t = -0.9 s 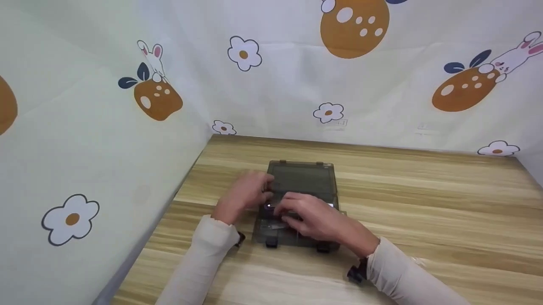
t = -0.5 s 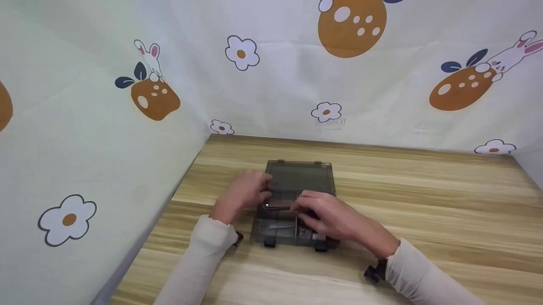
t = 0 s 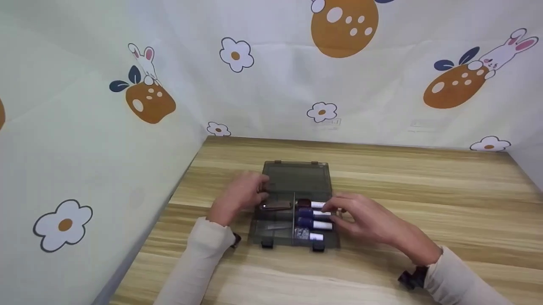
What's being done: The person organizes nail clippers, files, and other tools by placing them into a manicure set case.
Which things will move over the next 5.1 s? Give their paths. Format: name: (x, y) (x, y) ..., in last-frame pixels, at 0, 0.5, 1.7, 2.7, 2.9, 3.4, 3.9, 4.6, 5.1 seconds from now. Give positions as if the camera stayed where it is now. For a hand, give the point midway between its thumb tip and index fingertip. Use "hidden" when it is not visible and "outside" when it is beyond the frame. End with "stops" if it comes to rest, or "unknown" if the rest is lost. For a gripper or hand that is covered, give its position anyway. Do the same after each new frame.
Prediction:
clear false nail tip: hidden hidden (403, 250) (355, 225) (345, 219) (309, 217) (290, 222) (282, 233) (282, 233)
right hand: (325, 218) (361, 225) (403, 255) (353, 228) (344, 222) (309, 221) (288, 225) (294, 225) (328, 219)

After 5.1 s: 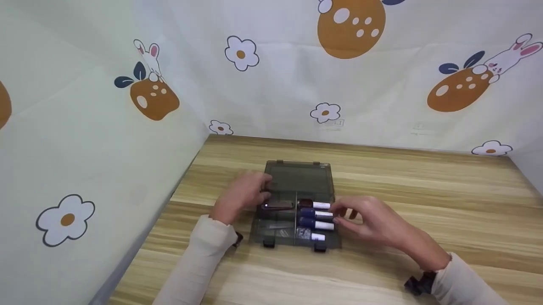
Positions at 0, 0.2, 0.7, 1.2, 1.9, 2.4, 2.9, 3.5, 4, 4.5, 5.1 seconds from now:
clear false nail tip: hidden hidden hidden hidden hidden (413, 253) (398, 244) (372, 233) (348, 227) (328, 224) (298, 225)
right hand: (330, 220) (345, 220) (374, 231) (391, 244) (411, 260) (412, 258) (397, 250) (370, 239) (347, 231) (327, 229) (297, 228)

